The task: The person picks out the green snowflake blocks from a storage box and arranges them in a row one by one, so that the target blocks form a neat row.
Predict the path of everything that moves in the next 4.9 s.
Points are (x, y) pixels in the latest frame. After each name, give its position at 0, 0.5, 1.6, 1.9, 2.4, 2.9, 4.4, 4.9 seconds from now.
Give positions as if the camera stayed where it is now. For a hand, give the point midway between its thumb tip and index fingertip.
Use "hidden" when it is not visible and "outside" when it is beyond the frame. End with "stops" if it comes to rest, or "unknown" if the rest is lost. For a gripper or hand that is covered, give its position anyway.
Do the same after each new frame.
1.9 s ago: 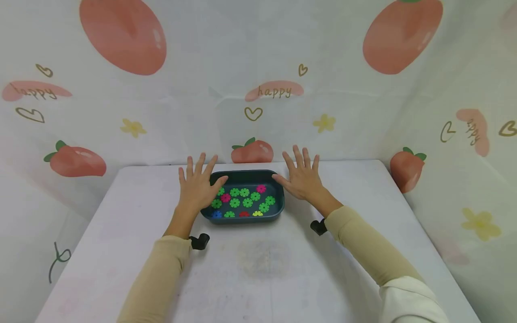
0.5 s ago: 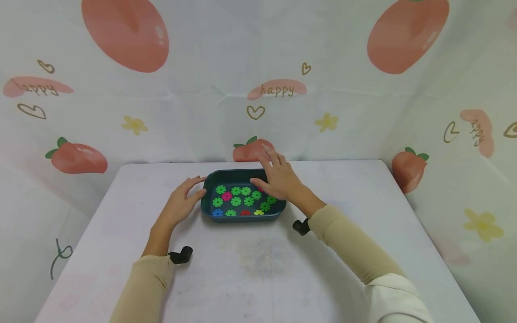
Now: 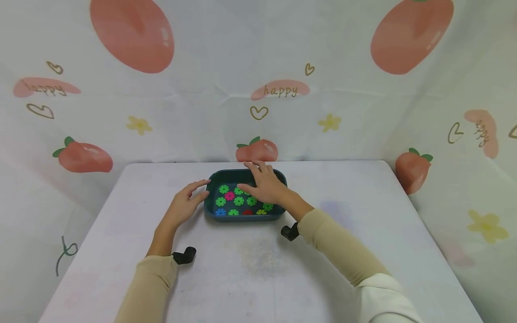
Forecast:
green snowflake block: (221, 202) (221, 202) (221, 202) (219, 202) (220, 200) (224, 191) (253, 177) (269, 172)
right hand: (238, 175) (228, 183) (214, 199) (214, 199) (216, 201) (221, 191) (251, 175) (269, 170)

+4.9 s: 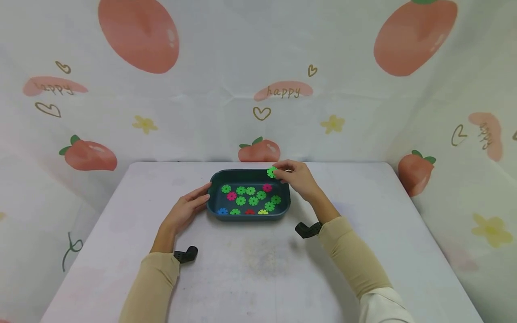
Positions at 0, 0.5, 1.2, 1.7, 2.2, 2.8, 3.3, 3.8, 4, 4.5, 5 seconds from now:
green snowflake block: (271, 172) (286, 172) (296, 185) (296, 189) stops
right hand: (272, 170) (286, 170) (297, 184) (296, 188) (299, 186) (302, 174) (292, 168) (278, 169) (271, 169) (253, 173) unknown

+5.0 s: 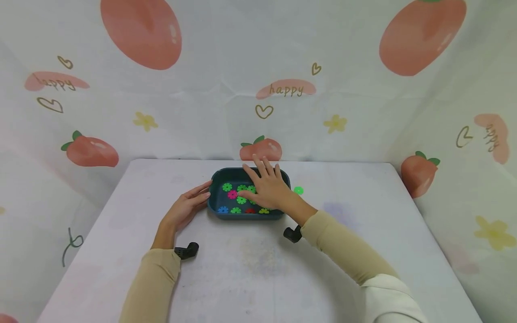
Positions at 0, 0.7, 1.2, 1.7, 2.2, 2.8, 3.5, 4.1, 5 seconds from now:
green snowflake block: (236, 211) (236, 211) (236, 211) (236, 211) (236, 211) (236, 211) (236, 211) (233, 203) (252, 186)

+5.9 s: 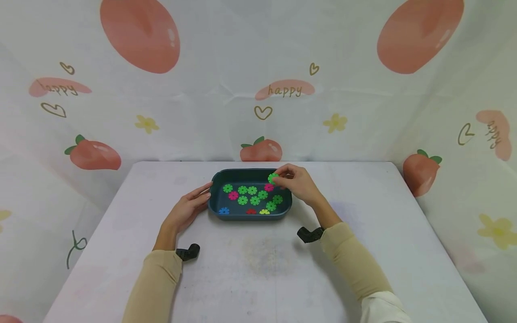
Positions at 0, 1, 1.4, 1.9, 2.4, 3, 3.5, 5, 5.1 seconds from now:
green snowflake block: (273, 179) (298, 179) (305, 181) (308, 187) stops
right hand: (271, 178) (297, 177) (305, 179) (309, 184) (309, 188) (307, 186) (305, 177) unknown

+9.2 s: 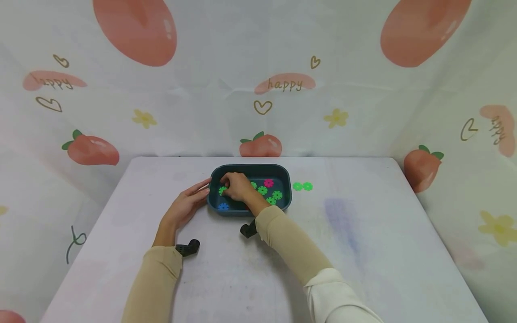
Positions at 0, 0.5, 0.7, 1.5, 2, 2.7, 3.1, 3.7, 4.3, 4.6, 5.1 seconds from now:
green snowflake block: (223, 191) (223, 186) (226, 183) (239, 173) (253, 169) (278, 169) (288, 171) (304, 176) (314, 181) (317, 185) (317, 186)
right hand: (218, 188) (220, 186) (222, 183) (235, 172) (250, 168) (277, 166) (287, 168) (303, 173) (315, 179) (318, 182) (318, 185)

